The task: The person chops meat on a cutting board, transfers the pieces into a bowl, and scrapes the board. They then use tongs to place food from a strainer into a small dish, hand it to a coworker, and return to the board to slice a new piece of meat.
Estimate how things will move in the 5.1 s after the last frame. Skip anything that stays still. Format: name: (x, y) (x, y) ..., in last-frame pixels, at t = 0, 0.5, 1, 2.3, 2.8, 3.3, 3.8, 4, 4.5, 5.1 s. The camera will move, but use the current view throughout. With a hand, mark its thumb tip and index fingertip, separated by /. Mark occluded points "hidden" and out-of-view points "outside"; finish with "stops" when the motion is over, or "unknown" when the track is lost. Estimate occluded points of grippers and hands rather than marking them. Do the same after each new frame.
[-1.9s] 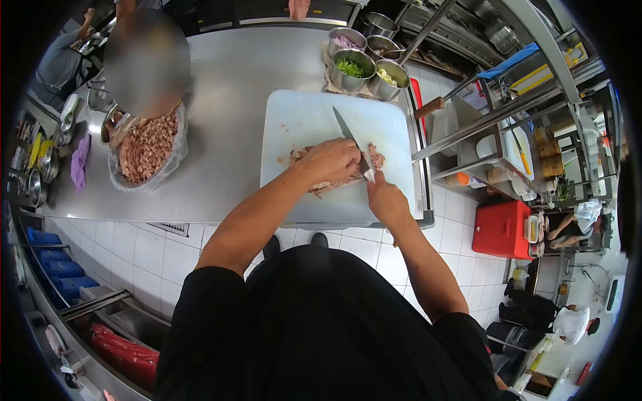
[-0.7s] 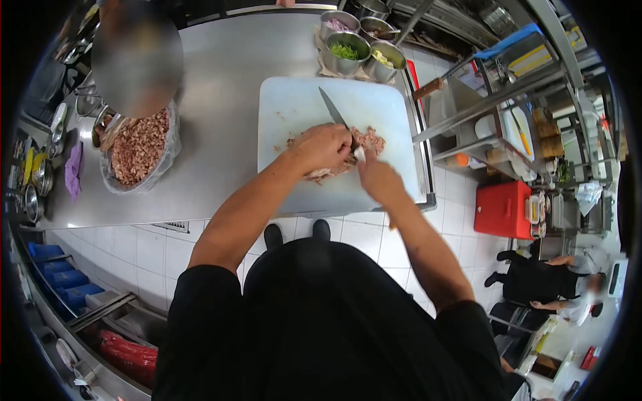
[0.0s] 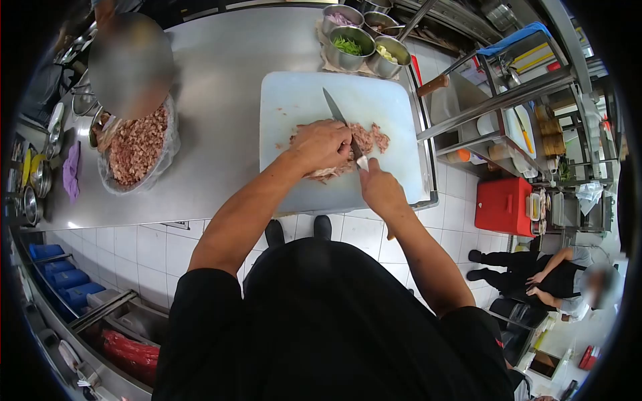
chef's knife with yellow handle: (355, 147) (353, 137) (369, 154) (363, 144) (359, 127) (365, 138) (355, 144) (349, 124) (359, 137) (342, 141)
bunch of sliced meat strips: (324, 158) (325, 161) (322, 159) (335, 140) (332, 144) (333, 145) (329, 145) (331, 144) (330, 146) (322, 149)
left hand: (343, 148)/(343, 142) (340, 145)/(338, 142) (339, 125)/(338, 119) (350, 153)/(343, 122) (346, 147)/(346, 134) (346, 148)/(345, 136) (342, 151)/(343, 139) (344, 146)/(342, 136) (338, 148)/(338, 138) (334, 154)/(336, 143)
right hand: (363, 172)/(373, 167) (364, 156)/(372, 157) (378, 173)/(382, 168) (375, 166)/(380, 162) (372, 144)/(377, 136) (375, 156)/(381, 154) (366, 165)/(375, 157) (359, 141)/(368, 136) (366, 151)/(373, 149) (352, 161)/(360, 155)

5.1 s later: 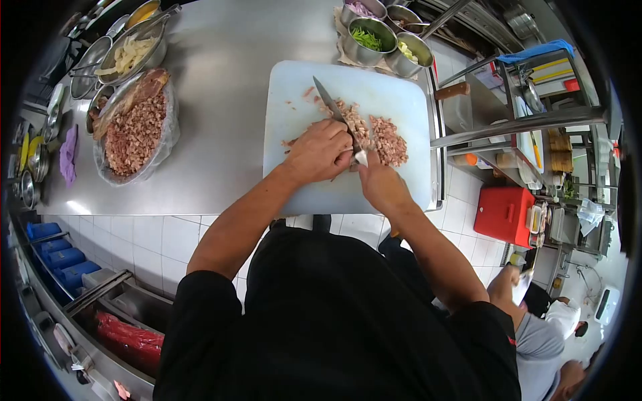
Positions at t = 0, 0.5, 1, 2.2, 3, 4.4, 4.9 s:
chef's knife with yellow handle: (353, 143) (351, 138) (359, 156) (385, 142) (364, 121) (363, 153) (351, 155)
bunch of sliced meat strips: (331, 150) (330, 154) (335, 159) (343, 142) (345, 149) (339, 154) (333, 155)
pile of diced meat: (386, 140) (386, 140) (386, 140) (399, 133) (386, 130) stops
left hand: (344, 157)/(347, 145) (340, 157)/(344, 146) (340, 149)/(343, 141) (356, 162)/(344, 117) (350, 153)/(351, 140) (340, 155)/(341, 147) (335, 155)/(336, 147)
right hand: (362, 166)/(371, 160) (359, 159)/(367, 152) (366, 173)/(373, 164) (394, 166)/(400, 161) (379, 141)/(384, 137) (375, 173)/(382, 169) (360, 178)/(368, 168)

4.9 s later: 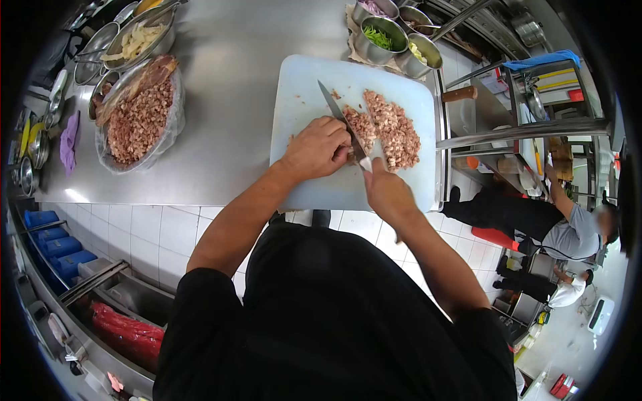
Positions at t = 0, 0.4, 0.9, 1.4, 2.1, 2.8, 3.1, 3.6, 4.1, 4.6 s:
chef's knife with yellow handle: (359, 152) (356, 153) (348, 143) (386, 154) (379, 152) (343, 139) (349, 152) (338, 143) (339, 143) (327, 144)
bunch of sliced meat strips: (342, 151) (341, 155) (335, 154) (326, 141) (329, 148) (336, 154) (335, 155) (325, 150) (325, 149) (313, 144)
left hand: (344, 151)/(345, 144) (339, 150)/(342, 142) (336, 147)/(337, 141) (327, 119)/(326, 113) (337, 155)/(338, 141) (333, 150)/(333, 144) (329, 149)/(330, 143) (322, 151)/(323, 145) (315, 151)/(317, 146) (313, 148)/(314, 144)
right hand: (367, 176)/(375, 166) (363, 176)/(373, 169) (355, 167)/(365, 160) (392, 178)/(398, 169) (392, 177)/(398, 164) (358, 163)/(364, 159) (361, 173)/(369, 171) (347, 164)/(357, 159) (349, 164)/(359, 159) (335, 166)/(347, 155)

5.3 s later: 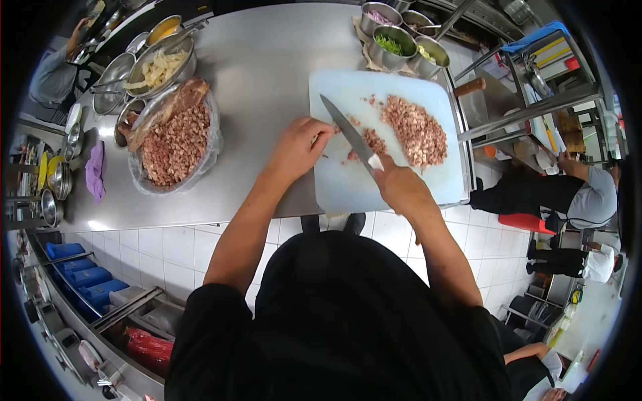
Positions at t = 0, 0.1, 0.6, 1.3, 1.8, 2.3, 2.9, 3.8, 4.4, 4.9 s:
chef's knife with yellow handle: (366, 153) (362, 162) (361, 157) (455, 157) (465, 166) (458, 153) (456, 200) (419, 187) (204, 170) (370, 152)
pile of diced meat: (416, 131) (416, 131) (416, 131) (416, 131) (416, 138) (413, 149) (409, 150) (402, 135) (170, 152) (174, 150)
left hand: (327, 135)/(328, 132) (315, 132)/(317, 128) (299, 139)/(300, 132) (336, 126)/(334, 108) (414, 112)/(403, 93) (389, 115)/(388, 111) (430, 185)/(442, 145) (441, 160)/(438, 157) (182, 124)/(176, 118) (185, 130)/(172, 112)
right hand: (375, 168)/(384, 160) (370, 180)/(380, 172) (370, 179)/(378, 167) (456, 176)/(459, 171) (468, 187)/(471, 181) (462, 175)/(465, 166) (460, 217)/(450, 226) (415, 202)/(407, 210) (217, 178)/(231, 181) (385, 179)/(387, 176)

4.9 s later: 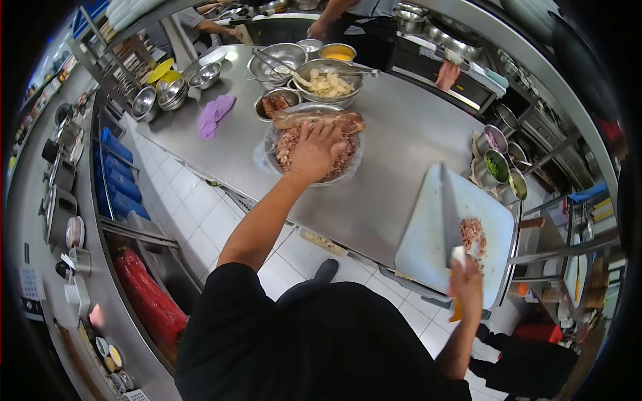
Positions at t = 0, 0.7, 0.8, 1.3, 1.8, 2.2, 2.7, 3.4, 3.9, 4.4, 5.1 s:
chef's knife with yellow handle: (453, 239) (485, 251) (479, 257) (478, 286) (468, 283) (449, 259) (349, 191) (429, 234) (468, 257) (475, 281) (404, 224)
small portion of diced meat: (472, 239) (471, 240) (472, 244) (482, 261) (481, 261) (462, 236) (324, 146) hidden hidden hidden hidden
left hand: (339, 146)/(337, 126) (431, 183)/(432, 162) (453, 196)/(451, 180) (475, 254)/(476, 245) (474, 275)/(484, 252) (463, 233)/(468, 229) (326, 129)/(326, 118) (324, 121)/(318, 103) (445, 196)/(444, 175) (458, 202)/(459, 192) (389, 148)/(393, 131)
right hand: (455, 261)/(455, 261) (483, 272)/(491, 263) (479, 279)/(486, 269) (471, 305)/(479, 300) (467, 297)/(456, 304) (445, 271)/(437, 280) (355, 201)/(361, 213) (502, 293)/(510, 292) (470, 277)/(472, 273) (477, 298)/(480, 287) (418, 241)/(416, 228)

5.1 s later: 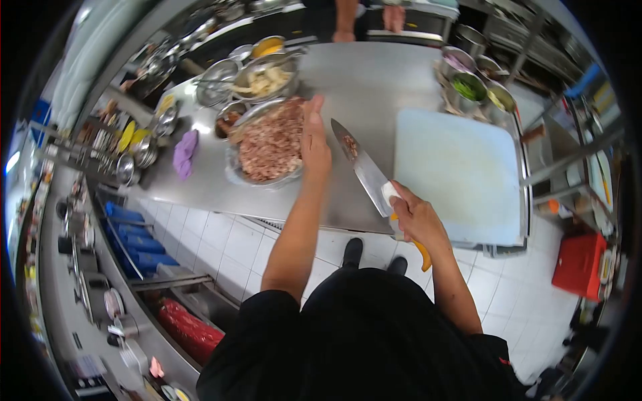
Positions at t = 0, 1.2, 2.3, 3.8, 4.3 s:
chef's knife with yellow handle: (377, 186) (463, 211) (505, 174) (458, 225) (480, 215)
left hand: (319, 120)/(324, 99) (354, 180)/(356, 165) (360, 161)/(356, 157) (323, 281)/(323, 282) (312, 271)/(316, 269)
right hand: (397, 200)/(395, 186) (472, 227)/(476, 210) (508, 188)/(510, 181) (464, 243)/(470, 230) (481, 236)/(488, 225)

